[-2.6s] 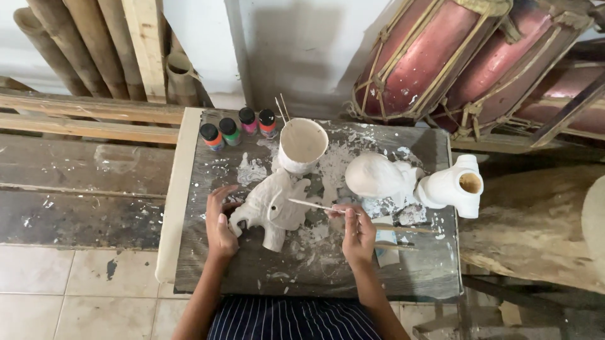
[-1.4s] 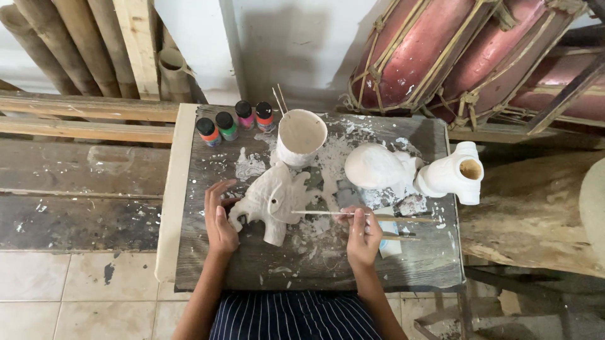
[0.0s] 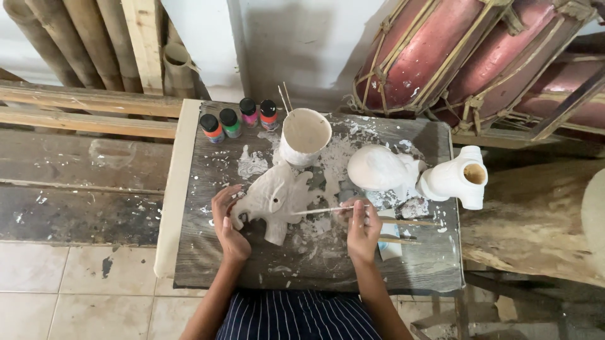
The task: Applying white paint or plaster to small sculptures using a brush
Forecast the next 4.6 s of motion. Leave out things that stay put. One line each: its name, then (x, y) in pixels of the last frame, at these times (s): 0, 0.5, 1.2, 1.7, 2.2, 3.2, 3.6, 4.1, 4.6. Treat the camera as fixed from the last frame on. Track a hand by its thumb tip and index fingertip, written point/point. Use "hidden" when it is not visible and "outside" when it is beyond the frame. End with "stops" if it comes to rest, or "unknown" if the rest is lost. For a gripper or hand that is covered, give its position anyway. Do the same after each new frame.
thin white paintbrush: (331, 210) (331, 195) (328, 199) (345, 142) (316, 138) (305, 195) (298, 206) (303, 195) (307, 193)
right hand: (360, 202)/(344, 206) (364, 195)/(349, 198) (358, 193)/(343, 198) (379, 123)/(363, 136) (310, 141)/(310, 140) (335, 195)/(321, 196) (324, 200)/(312, 206) (332, 197)/(319, 196) (336, 191)/(322, 194)

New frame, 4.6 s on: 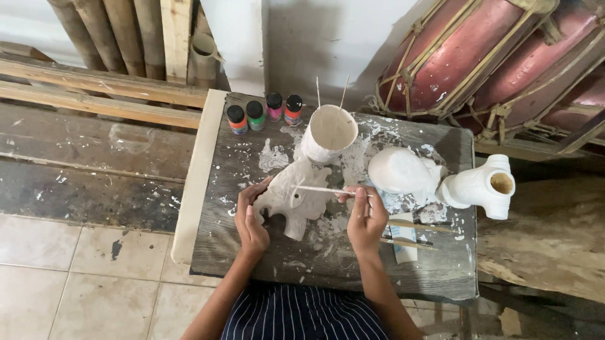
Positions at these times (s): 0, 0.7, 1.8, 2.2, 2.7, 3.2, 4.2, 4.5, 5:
thin white paintbrush: (331, 191) (318, 208) (319, 189) (301, 208) (302, 194) (329, 186) (328, 191) (310, 216) (338, 209)
right hand: (361, 191)/(346, 192) (347, 212)/(336, 209) (347, 198)/(338, 194) (328, 217)/(317, 216) (321, 214)/(313, 210) (357, 192)/(345, 190) (356, 201)/(344, 199) (328, 239)/(319, 233) (367, 214)/(353, 212)

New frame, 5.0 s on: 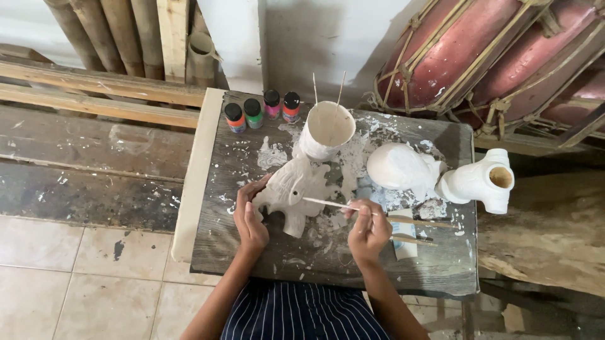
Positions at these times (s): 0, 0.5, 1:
thin white paintbrush: (337, 205) (329, 216) (336, 199)
right hand: (366, 210)/(352, 208) (351, 226)/(340, 223) (366, 208)/(352, 205)

